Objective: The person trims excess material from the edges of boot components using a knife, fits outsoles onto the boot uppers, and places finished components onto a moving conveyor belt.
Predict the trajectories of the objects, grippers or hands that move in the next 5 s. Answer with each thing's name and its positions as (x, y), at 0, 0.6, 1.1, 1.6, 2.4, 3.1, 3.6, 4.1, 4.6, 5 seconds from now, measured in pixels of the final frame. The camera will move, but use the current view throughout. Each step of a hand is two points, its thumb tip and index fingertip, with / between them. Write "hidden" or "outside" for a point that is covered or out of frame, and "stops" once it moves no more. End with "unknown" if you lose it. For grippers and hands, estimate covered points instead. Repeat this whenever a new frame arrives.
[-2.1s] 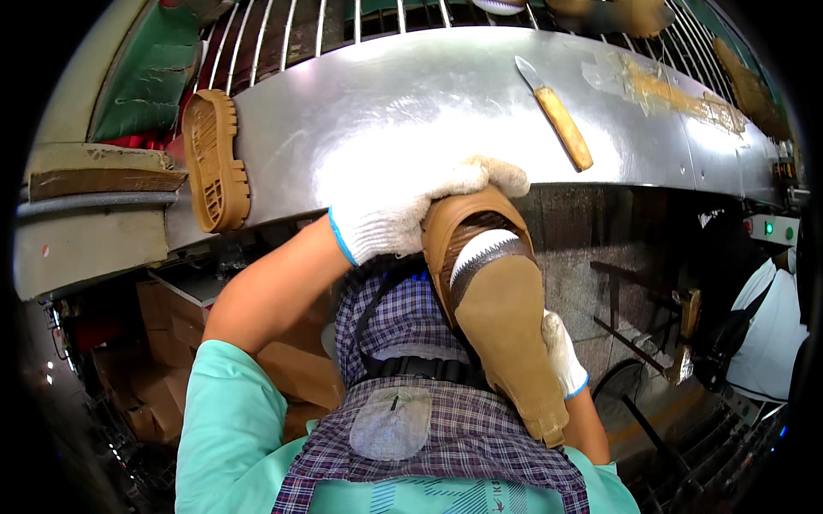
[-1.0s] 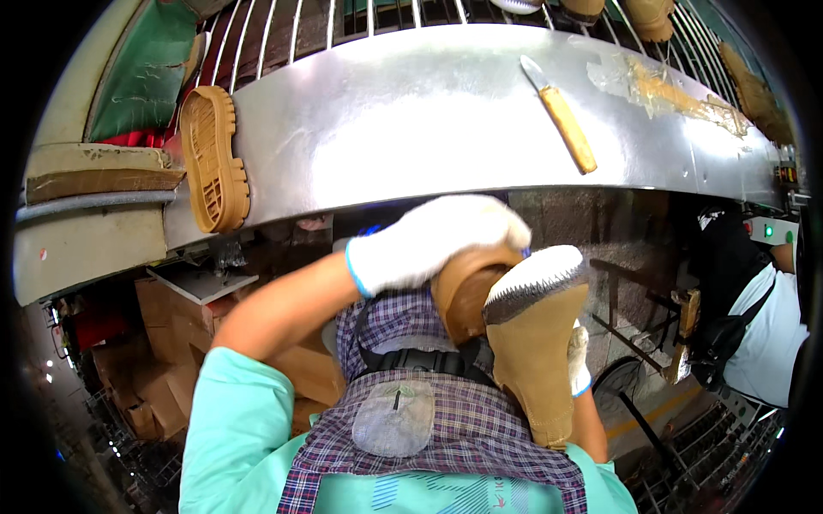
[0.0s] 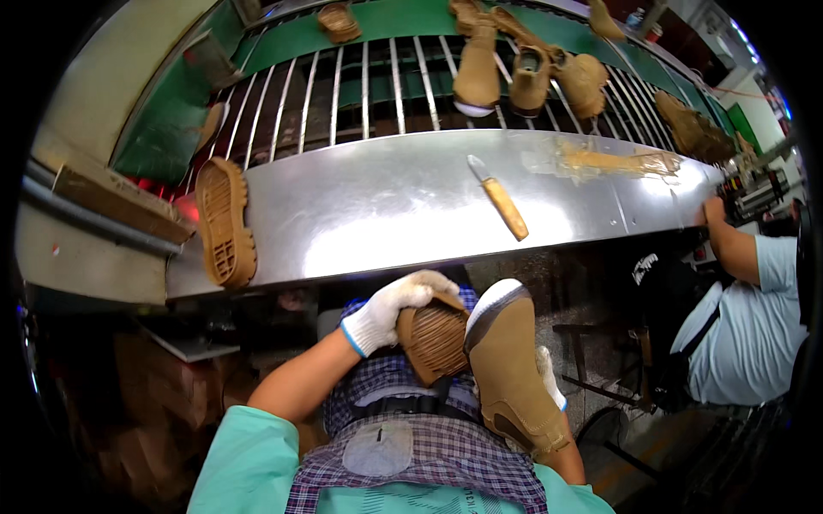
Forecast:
tan suede boot upper: (512, 370) (482, 381) (478, 381) (474, 379) (481, 368) (379, 313) (371, 310) (366, 308) (375, 301) (368, 304)
tan rubber outsole: (433, 339) (416, 319) (418, 320) (419, 328) (423, 322) (372, 230) (385, 237) (381, 237) (370, 216) (365, 217)
wooden-handled knife: (499, 199) (499, 199) (499, 199) (499, 199) (499, 199) (499, 199) (524, 178) (419, 309) (390, 232) (367, 227)
left hand: (430, 291)/(448, 288) (430, 262)/(461, 271) (443, 270)/(470, 276) (451, 282)/(475, 282) (430, 275)/(466, 267) (354, 195)/(381, 214) (348, 191)/(376, 212) (343, 196)/(374, 216) (364, 189)/(391, 213) (359, 188)/(388, 209)
right hand: (541, 344)/(495, 345) (510, 352)/(475, 362) (497, 359)/(475, 361) (495, 356)/(472, 364) (490, 344)/(487, 360) (505, 211)/(518, 178) (529, 190)/(527, 177) (419, 318)/(416, 337) (392, 239)/(387, 261) (363, 245)/(368, 265)

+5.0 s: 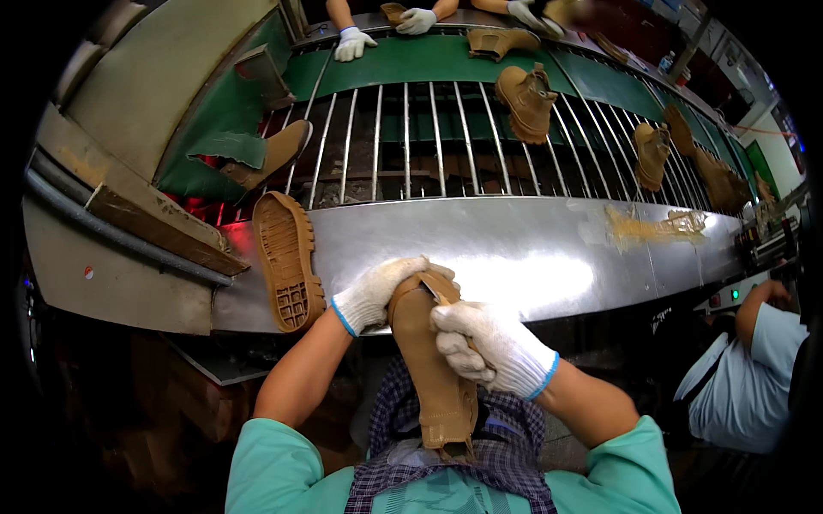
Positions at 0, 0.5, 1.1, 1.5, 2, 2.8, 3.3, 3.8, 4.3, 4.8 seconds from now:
tan suede boot upper: (431, 366) (437, 367) (437, 363) (440, 358) (437, 377) (426, 383) (422, 373) (424, 368) (417, 371) (423, 360)
tan rubber outsole: (432, 285) (446, 297) (444, 295) (435, 285) (429, 300) (442, 305) (442, 300) (442, 309) (438, 308) (414, 285)
wooden-handled knife: (444, 305) (492, 359) (498, 354) (488, 330) (448, 325) (419, 352) (443, 323) (458, 356) (440, 332) (467, 357)
left hand: (431, 260)/(451, 277) (433, 263)/(450, 278) (433, 268)/(453, 282) (427, 265)/(445, 262) (436, 316)/(444, 271) (430, 310)/(438, 273) (419, 310)/(438, 279) (418, 312)/(441, 294) (418, 319)/(439, 294) (386, 262)/(413, 256)
right hand: (440, 322)/(441, 338) (491, 367)/(484, 377) (499, 356)/(492, 371) (488, 343)/(486, 349) (453, 327)/(446, 338) (421, 358)/(417, 367) (452, 326)/(437, 344) (465, 351)/(454, 369) (456, 328)/(443, 352) (465, 366)/(460, 362)

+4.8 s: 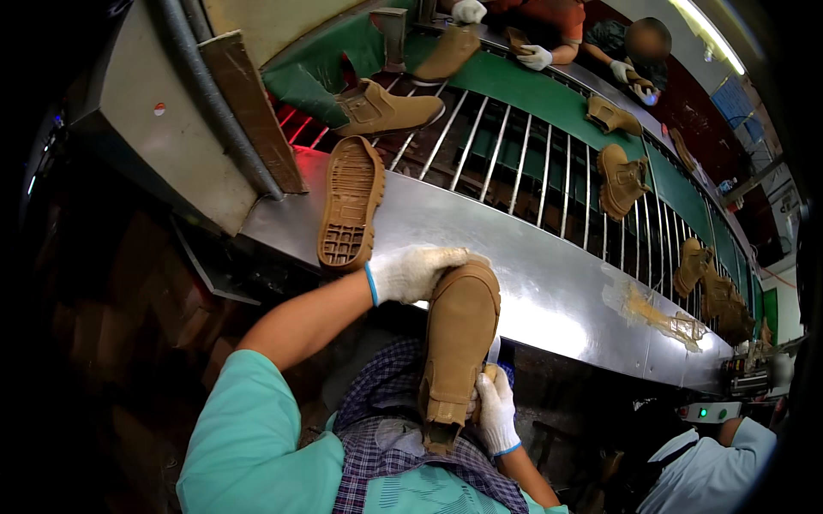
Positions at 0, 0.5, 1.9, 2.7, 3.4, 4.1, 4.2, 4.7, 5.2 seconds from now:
tan suede boot upper: (457, 353) (452, 375) (462, 367) (420, 350) (473, 229) (462, 258) (489, 263) (510, 283) (559, 285)
tan rubber outsole: (478, 283) (435, 335) (424, 349) (416, 298) (545, 215) (541, 245) (564, 255) (582, 278) (601, 276)
wooden-handled knife: (491, 366) hidden hidden (587, 313) stops
left hand: (467, 251)/(485, 258) (483, 287)/(490, 282) (539, 330)/(529, 322) (353, 351)/(358, 337) (476, 245)/(453, 184) (459, 306)/(445, 217) (471, 307)/(459, 224) (480, 330)/(478, 240) (518, 322)/(517, 248)
right hand: (480, 375)/(475, 371) (464, 369)/(460, 357) (447, 424)/(451, 404) (487, 265)/(487, 251) (494, 248)/(503, 211) (563, 303)/(546, 179) (628, 290)/(570, 178) (628, 298)/(618, 237) (608, 323)/(606, 255)

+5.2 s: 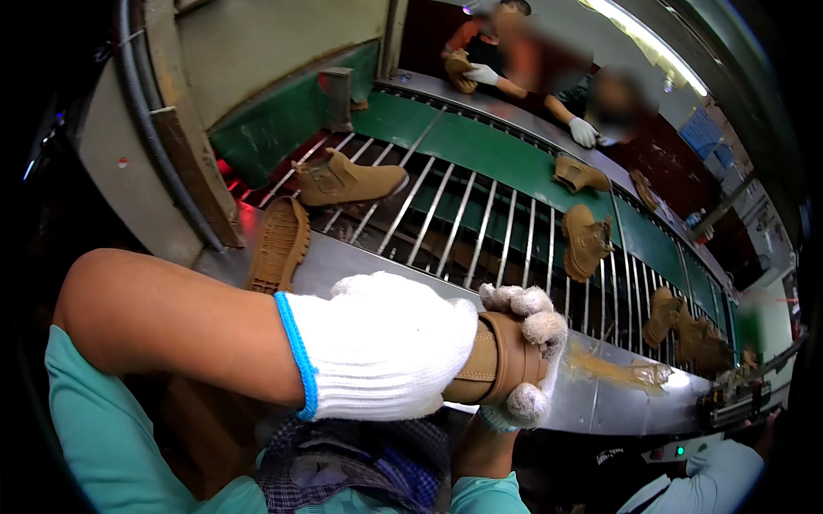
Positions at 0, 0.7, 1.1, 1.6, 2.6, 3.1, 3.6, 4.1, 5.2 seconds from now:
tan suede boot upper: (469, 366) (442, 450) (422, 449) (383, 396) (371, 399) (369, 388) (363, 389) (364, 382) (329, 402)
tan rubber outsole: (514, 357) (484, 429) (460, 449) (429, 399) (408, 387) (409, 385) (403, 382) (398, 375) (373, 394)
left hand: (429, 401)/(432, 328) (407, 477)/(446, 436) (395, 497)/(424, 487) (365, 467)/(386, 461) (359, 470)/(375, 463) (364, 452)/(383, 444) (354, 464)/(373, 457) (346, 453)/(367, 447) (356, 392)/(352, 376)
right hand: (518, 406)/(524, 334) (487, 495)/(515, 436) outside/(481, 488) (439, 475)/(464, 426) (409, 442)/(445, 405) (409, 444)/(430, 413) (399, 434)/(416, 428) (389, 393)/(407, 400) (378, 382)/(370, 394)

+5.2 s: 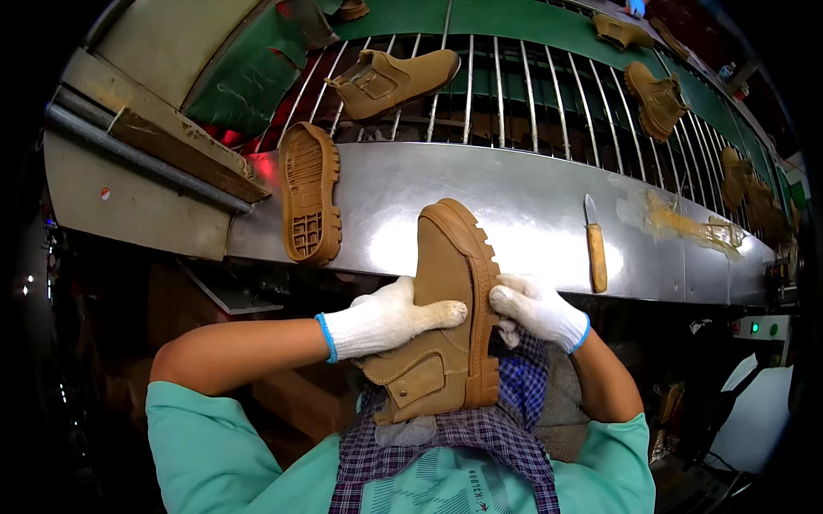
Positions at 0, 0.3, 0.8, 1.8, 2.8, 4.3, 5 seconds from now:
tan suede boot upper: (435, 328) (442, 321) (446, 329) (447, 326) (455, 321) (454, 314) (451, 267)
tan rubber outsole: (482, 302) (490, 292) (498, 299) (499, 297) (510, 294) (503, 297) (524, 171)
left hand: (467, 307)/(448, 287) (480, 309)/(441, 299) (479, 315)/(453, 298) (478, 314)/(457, 297) (477, 276)/(489, 199) (495, 242)/(487, 196) (390, 260)/(430, 264)
right hand: (486, 287)/(476, 302) (490, 290)/(512, 304) (488, 306)/(507, 315) (480, 342)/(502, 310) (501, 251)/(496, 266) (499, 289)/(501, 261) (511, 272)/(579, 139)

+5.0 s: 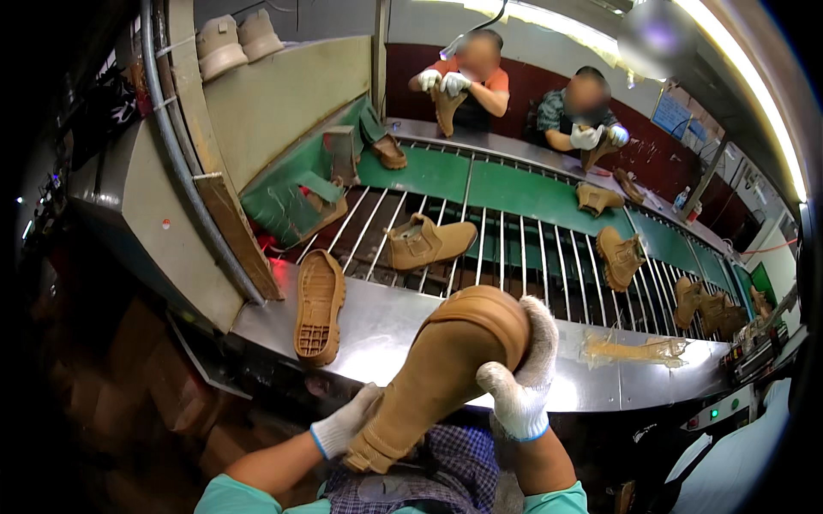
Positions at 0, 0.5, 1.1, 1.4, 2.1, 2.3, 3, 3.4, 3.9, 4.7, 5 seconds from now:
tan suede boot upper: (431, 379) (424, 358) (409, 359) (419, 349) (423, 343) (420, 342) (415, 346) (416, 349) (412, 351) (404, 357) (399, 357)
tan rubber outsole: (489, 319) (429, 329) (417, 327) (426, 321) (426, 321) (422, 320) (425, 319) (434, 314) (436, 312) (414, 315) (413, 316)
wooden-handled knife: (532, 356) (543, 367) (431, 367) (411, 353) (383, 358) (383, 373) (419, 353) (431, 345) (441, 336) (466, 351) (464, 344)
left hand: (382, 372)/(408, 383) (396, 361)/(356, 338) (398, 369)/(383, 300) (401, 368)/(387, 305) (393, 355)/(379, 315) (399, 357)/(380, 313) (386, 360)/(379, 310) (406, 348)/(406, 310) (402, 349)/(413, 317) (454, 335)/(458, 293) (451, 334)/(460, 299)
right hand: (474, 372)/(522, 300) (540, 380)/(549, 357) (434, 385)/(438, 361) (411, 358)/(411, 364) (378, 377)/(396, 367) (381, 391)/(402, 380) (422, 368)/(441, 362) (435, 345)/(426, 365) (440, 348)/(458, 345) (464, 352)/(456, 362) (461, 351)/(467, 344)

